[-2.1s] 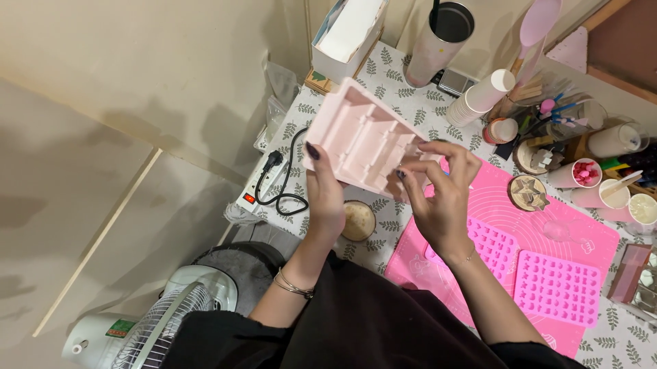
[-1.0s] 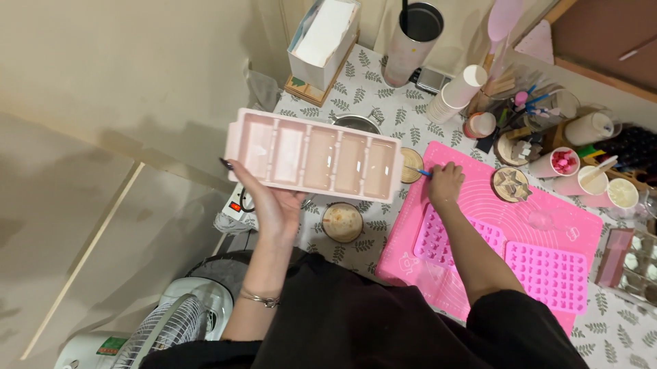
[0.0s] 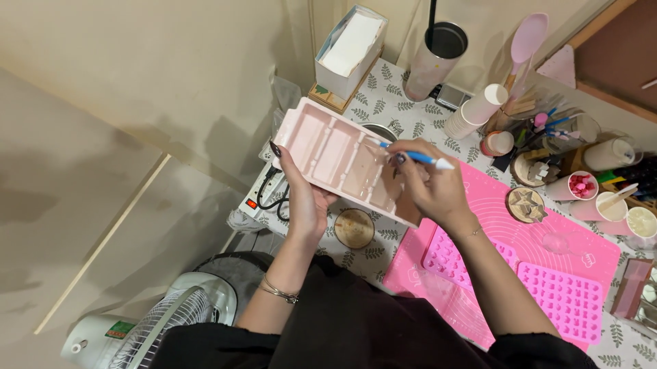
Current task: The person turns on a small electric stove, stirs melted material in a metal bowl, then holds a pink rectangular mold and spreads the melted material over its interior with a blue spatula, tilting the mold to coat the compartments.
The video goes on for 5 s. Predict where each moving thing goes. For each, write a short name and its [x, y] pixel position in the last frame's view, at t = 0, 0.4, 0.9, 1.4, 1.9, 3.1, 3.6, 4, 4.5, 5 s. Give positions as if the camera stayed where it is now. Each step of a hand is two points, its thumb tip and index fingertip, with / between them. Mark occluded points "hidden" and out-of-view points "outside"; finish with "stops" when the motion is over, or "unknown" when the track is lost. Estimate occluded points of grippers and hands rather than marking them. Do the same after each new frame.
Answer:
pink rectangular compartment mold: [352, 163] [358, 169] [355, 165] [354, 160] [348, 153] [365, 174] [342, 145] [348, 143] [354, 153] [350, 155]
blue spatula with white tips: [413, 155] [402, 145] [411, 139] [422, 143] [409, 168] [407, 150] [402, 173] [423, 159] [414, 135] [406, 143]
left hand: [281, 153]/[312, 139] [295, 149]/[324, 140] [294, 148]/[322, 143] [286, 151]/[308, 139] [280, 146]/[307, 134] [297, 143]/[331, 132] [265, 130]/[295, 116] [277, 130]/[302, 116] [284, 132]/[313, 124] [280, 133]/[308, 128]
right hand: [402, 159]/[392, 149] [396, 152]/[390, 145] [404, 143]/[397, 149] [416, 143]/[401, 144] [402, 172]/[390, 163] [397, 159]/[404, 166] [402, 180]/[391, 168] [412, 157]/[404, 147] [408, 133]/[393, 140] [410, 138]/[393, 144]

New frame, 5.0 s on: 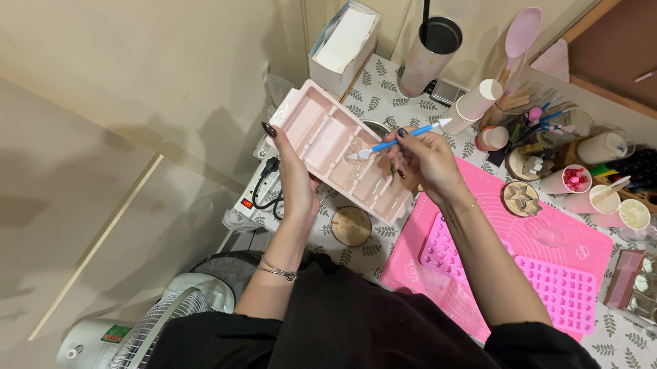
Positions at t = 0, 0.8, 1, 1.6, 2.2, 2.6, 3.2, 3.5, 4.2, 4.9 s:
pink rectangular compartment mold: [345, 153] [340, 150] [326, 156] [250, 167] [278, 154] [289, 154] [331, 160] [327, 159] [326, 150] [324, 146]
blue spatula with white tips: [400, 139] [388, 149] [388, 140] [395, 126] [404, 134] [422, 115] [375, 136] [375, 149] [371, 164] [367, 159]
clear gel chunk: hidden hidden [284, 163] [284, 163] [284, 163] [284, 163] [284, 163] [284, 163] [332, 166] [339, 158]
left hand: [273, 131]/[302, 126] [277, 133]/[310, 132] [260, 149]/[282, 143] [167, 184]/[187, 155] [193, 163]/[215, 140] [208, 162]/[234, 142] [264, 142]/[296, 132] [266, 140]/[300, 132] [269, 140]/[303, 136] [257, 145]/[293, 139]
right hand: [404, 135]/[388, 140] [396, 138]/[386, 146] [404, 128]/[397, 134] [389, 127]/[381, 128] [407, 127]/[397, 136] [429, 110]/[408, 116] [370, 137]/[362, 152] [372, 145]/[359, 159] [380, 157]/[367, 161] [383, 151]/[373, 155]

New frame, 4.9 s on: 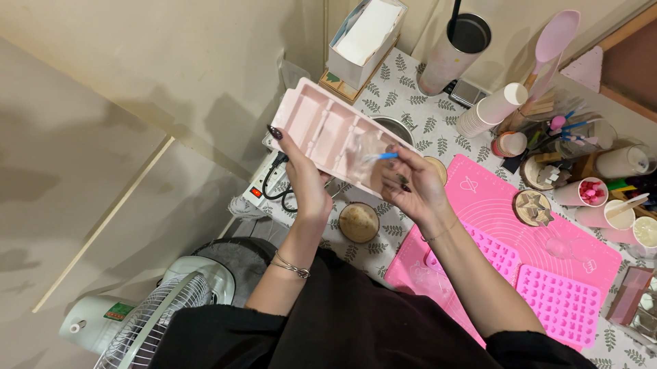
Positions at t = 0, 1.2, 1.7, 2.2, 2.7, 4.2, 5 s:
pink rectangular compartment mold: [344, 139] [258, 154] [311, 147] [326, 140] [353, 141] [359, 120] [373, 122]
blue spatula with white tips: [386, 156] [427, 123] [449, 136] [466, 150] [458, 145] [429, 189] [430, 206]
clear gel chunk: [361, 153] [376, 143] hidden hidden hidden hidden hidden
left hand: [277, 133]/[311, 129] [169, 171]/[193, 140] [227, 151]/[251, 130] [233, 135]/[264, 113] [259, 144]/[292, 122] [338, 135]/[365, 133] [349, 142]/[371, 142]
right hand: [403, 148]/[393, 151] [421, 120]/[413, 124] [464, 131]/[448, 132] [479, 155]/[469, 146] [461, 146]/[450, 128] [414, 185]/[412, 172] [417, 198]/[416, 189]

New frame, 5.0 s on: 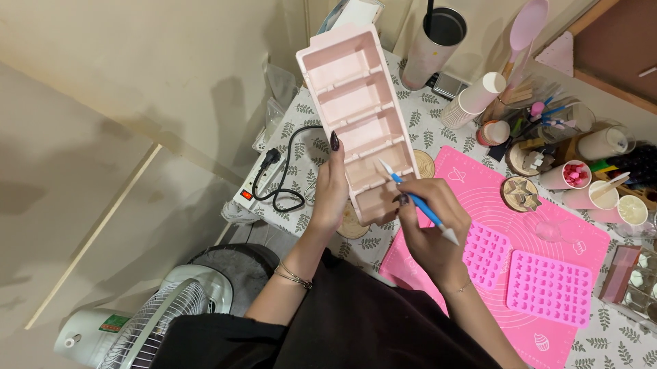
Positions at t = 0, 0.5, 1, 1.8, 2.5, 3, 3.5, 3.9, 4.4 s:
pink rectangular compartment mold: [359, 123] [365, 122] [382, 126] [371, 119] [379, 120] [377, 117] [371, 116] [363, 119] [271, 135]
blue spatula with white tips: [419, 202] [478, 190] [424, 172] [459, 164] [400, 188] [392, 187] [384, 175] [387, 172] [387, 128]
left hand: [337, 143]/[360, 143] [343, 151]/[356, 142] [355, 156]/[365, 145] [349, 156]/[359, 151] [358, 158]/[367, 155] [356, 154]/[367, 151] [352, 153]/[363, 150] [347, 156]/[359, 156] [255, 163]/[270, 148]
right hand: [406, 195]/[404, 186] [476, 181]/[461, 182] [413, 176]/[403, 150] [428, 172]/[424, 160] [387, 192]/[374, 161] [382, 190]/[375, 154] [378, 177]/[370, 146] [386, 173]/[380, 157] [381, 136]/[385, 138]

